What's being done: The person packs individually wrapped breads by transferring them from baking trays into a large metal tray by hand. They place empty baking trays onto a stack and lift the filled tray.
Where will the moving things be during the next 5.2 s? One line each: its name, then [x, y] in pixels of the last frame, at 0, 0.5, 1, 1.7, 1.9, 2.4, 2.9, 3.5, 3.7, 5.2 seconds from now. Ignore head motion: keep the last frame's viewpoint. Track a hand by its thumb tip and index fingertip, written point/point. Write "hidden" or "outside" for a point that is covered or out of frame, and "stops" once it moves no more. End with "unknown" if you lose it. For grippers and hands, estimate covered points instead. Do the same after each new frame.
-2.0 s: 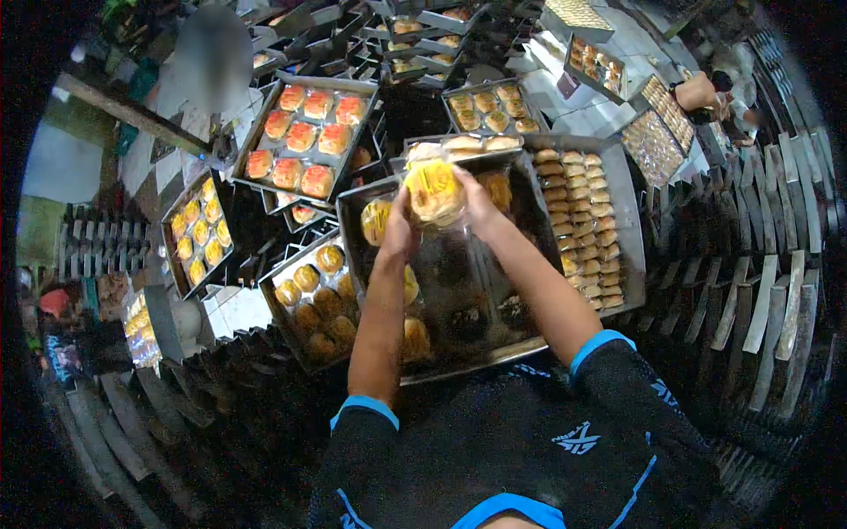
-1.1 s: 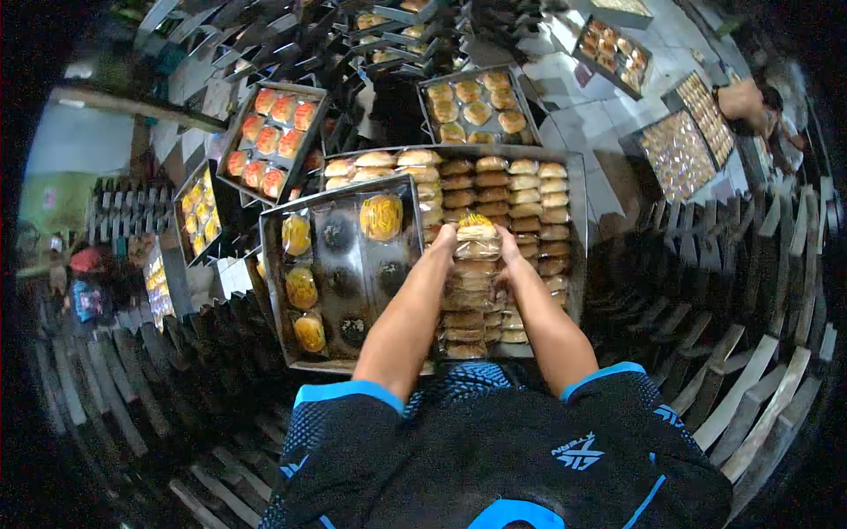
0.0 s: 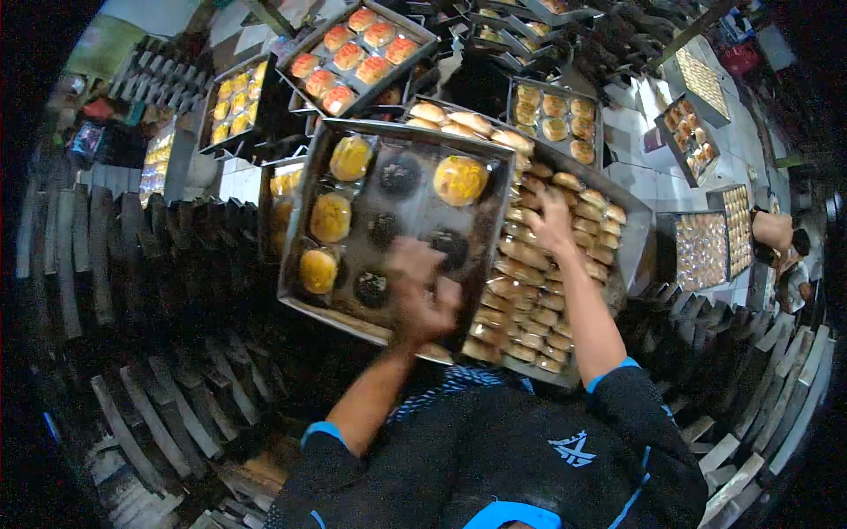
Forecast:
stack of wrapped yellow buns: [318, 270] [335, 278] [356, 210] [456, 169] [457, 172] [541, 190] [547, 182] [534, 189] [534, 189] hidden
left hand: [450, 277]/[432, 243] [341, 289]/[327, 258] [332, 201]/[328, 191] [426, 151]/[449, 156] [434, 152]/[463, 152] [540, 159]/[530, 171] [575, 197]/[558, 163] [356, 321]/[359, 317] [372, 313]/[373, 315] [317, 328]/[314, 323]
right hand: [536, 209]/[539, 186] [411, 220]/[437, 195] [368, 198]/[378, 206] [471, 157]/[500, 166] [500, 169]/[508, 159] [580, 164]/[561, 158] [589, 178]/[581, 164] [579, 230]/[569, 210] [550, 236]/[548, 222] outside

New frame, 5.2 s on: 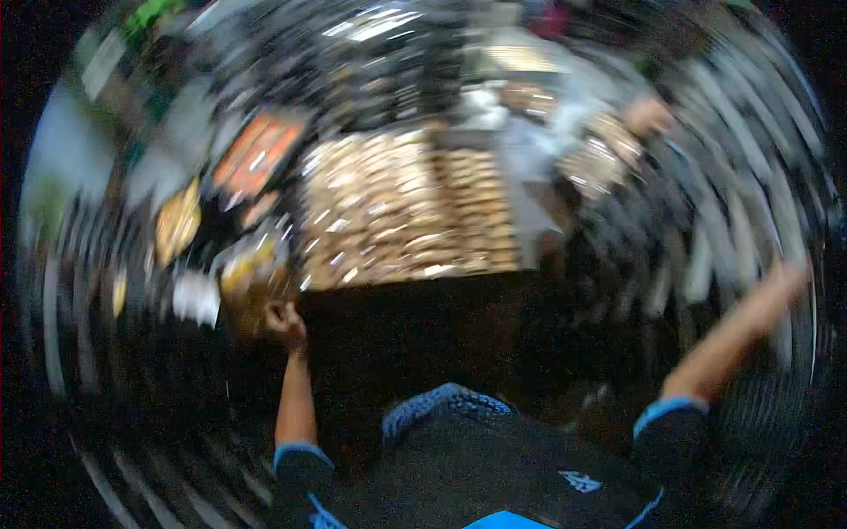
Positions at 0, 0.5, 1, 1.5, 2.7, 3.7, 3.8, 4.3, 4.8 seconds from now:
metal baking tray: [254, 275] [254, 275] [226, 282] [322, 221] [339, 226] stops
stack of wrapped yellow buns: hidden [190, 279] [190, 279] [190, 279] [333, 248] [315, 197] [302, 183] [299, 153] [425, 109]
left hand: [286, 300]/[282, 301] [280, 318]/[291, 316] [251, 333]/[259, 337] [268, 300]/[275, 301] [344, 255]/[331, 253] [307, 210]/[321, 203] [298, 201]/[312, 193] [283, 152]/[299, 152] [402, 112]/[416, 127]
right hand: [767, 232]/[781, 260] [604, 196]/[624, 185] [322, 266]/[330, 248] [402, 232]/[394, 219] [368, 245]/[384, 233] [346, 186]/[336, 205] [330, 164]/[322, 178] [314, 135]/[311, 150] [455, 103]/[434, 113]

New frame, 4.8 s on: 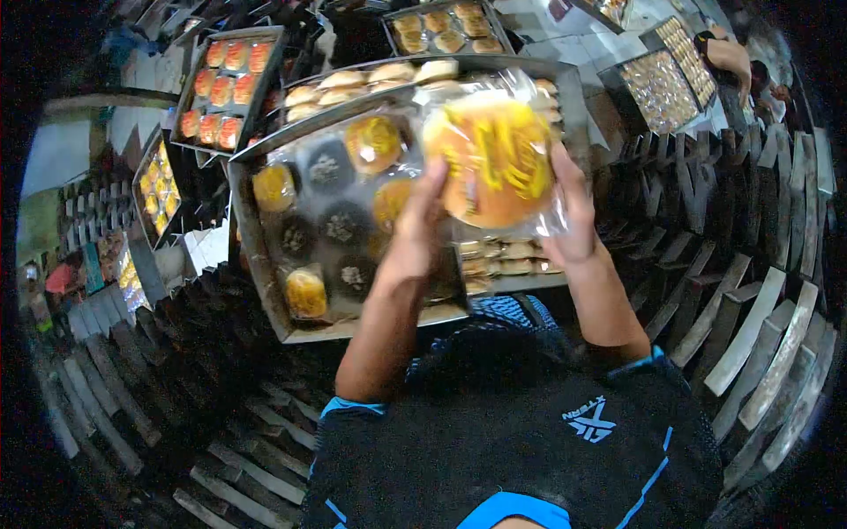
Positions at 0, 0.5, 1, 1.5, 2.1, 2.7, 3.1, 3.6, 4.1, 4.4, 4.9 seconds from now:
stack of wrapped yellow buns: [492, 161] [515, 246] [506, 225] [505, 236] stops
stack of wrapped yellow buns: [306, 292] [306, 292] [306, 292] [306, 292] [306, 292] [313, 288] [304, 267] [266, 173] [264, 193] [264, 176] [323, 146]
left hand: [434, 154]/[461, 145] [504, 199]/[527, 210] [540, 247]/[505, 215] [540, 255]/[513, 221] [528, 261]/[513, 231] [326, 290]/[278, 279] [289, 267]/[283, 250] [237, 207]/[233, 186] [228, 206]/[234, 177] [236, 199]/[238, 172] [296, 173]/[315, 161]
right hand: [561, 141]/[504, 124] [536, 199]/[507, 215] [518, 181]/[521, 169] [507, 205]/[493, 193] [538, 204]/[533, 190] [347, 165]/[377, 127] [373, 234]/[404, 203] [282, 172]/[277, 163] [260, 189]/[266, 180] [264, 166]/[286, 158] [301, 148]/[331, 120]

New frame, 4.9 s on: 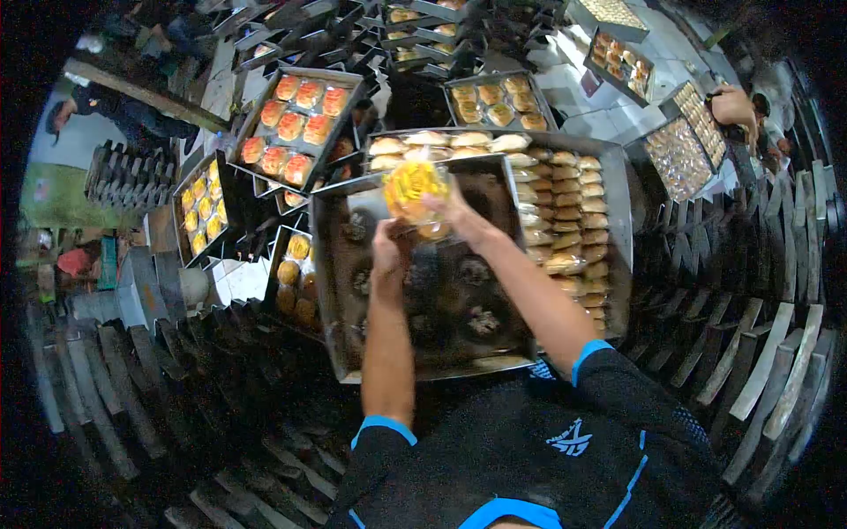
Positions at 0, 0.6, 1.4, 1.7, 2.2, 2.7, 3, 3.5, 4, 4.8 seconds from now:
metal baking tray: [421, 271] [421, 271] [421, 271] [421, 271] [422, 269] [680, 372] hidden hidden hidden hidden
metal baking tray: [294, 280] [294, 280] [294, 280] [294, 280] [294, 280] [294, 280] [294, 280] [294, 280] [294, 280] [279, 305]
stack of wrapped yellow buns: [418, 196] [567, 228] [554, 222] [553, 226] [553, 226] hidden hidden hidden hidden hidden
left hand: [389, 216]/[408, 208] [580, 199]/[585, 214] [592, 246]/[559, 216] [519, 326]/[483, 314] [417, 351]/[413, 342] [521, 511]/[524, 468] unknown
right hand: [427, 190]/[436, 173] [588, 195]/[567, 206] [555, 206]/[538, 189] [584, 191]/[568, 166] [583, 250]/[574, 236] [647, 493]/[655, 463] unknown

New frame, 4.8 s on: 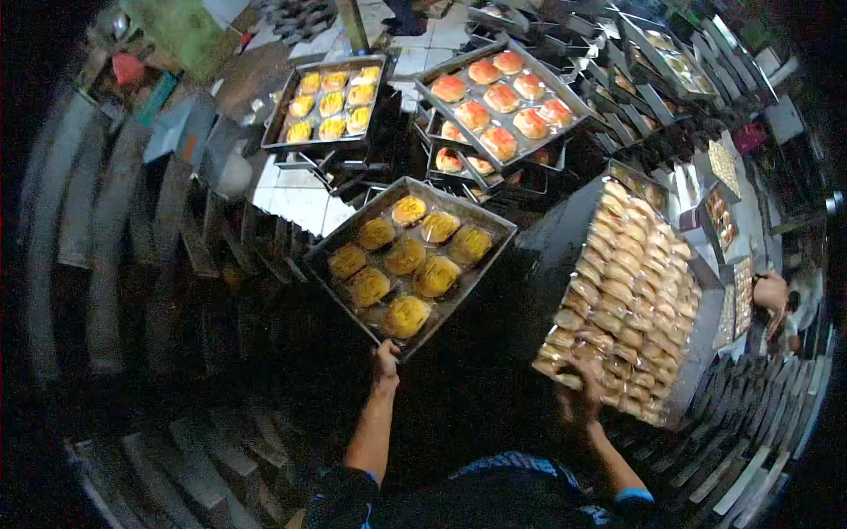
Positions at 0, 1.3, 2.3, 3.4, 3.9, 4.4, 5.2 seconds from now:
metal baking tray: [408, 264] [606, 319] stops
stack of wrapped yellow buns: [405, 255] [587, 305] [655, 267] [685, 278] [689, 285] stops
stack of wrapped yellow buns: hidden [539, 370] [539, 370] [539, 370] [539, 370] [542, 368] [603, 385]
left hand: [388, 338]/[390, 349] [615, 309]/[587, 290] [660, 253]/[662, 252] [710, 287]/[716, 262] [726, 315]/[726, 288] [568, 364]/[533, 344] [611, 386]/[611, 372]
right hand: [557, 379]/[570, 359] [645, 324]/[665, 313] [698, 263]/[685, 254] [707, 263]/[693, 269] [711, 290]/[702, 277] [700, 337]/[706, 334] [634, 385]/[623, 379]

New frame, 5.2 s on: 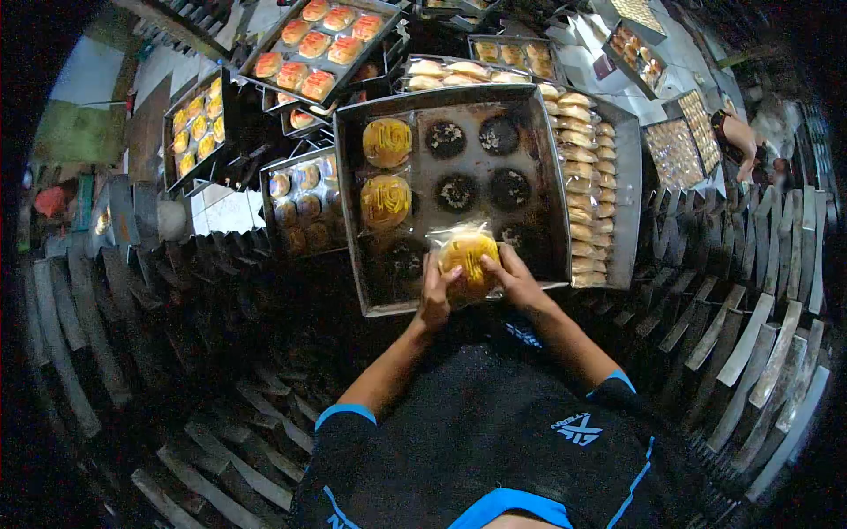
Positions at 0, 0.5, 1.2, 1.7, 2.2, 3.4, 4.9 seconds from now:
metal baking tray: [453, 196] [453, 196] [453, 196] [453, 196] [453, 196] [453, 196] [512, 162]
stack of wrapped yellow buns: [467, 262] [392, 182] [376, 121] [625, 171] [621, 250] [599, 241] hidden
left hand: [452, 262]/[456, 247] [365, 188]/[368, 168] [343, 107]/[366, 102] [630, 147]/[626, 143] [628, 216]/[633, 233] [630, 255]/[623, 228] [417, 286]/[430, 270]
right hand: [487, 254]/[485, 250] [416, 171]/[416, 165] [398, 94]/[377, 101] [674, 178]/[650, 153] [644, 221]/[624, 228] [605, 221]/[592, 203] [626, 343]/[635, 290]

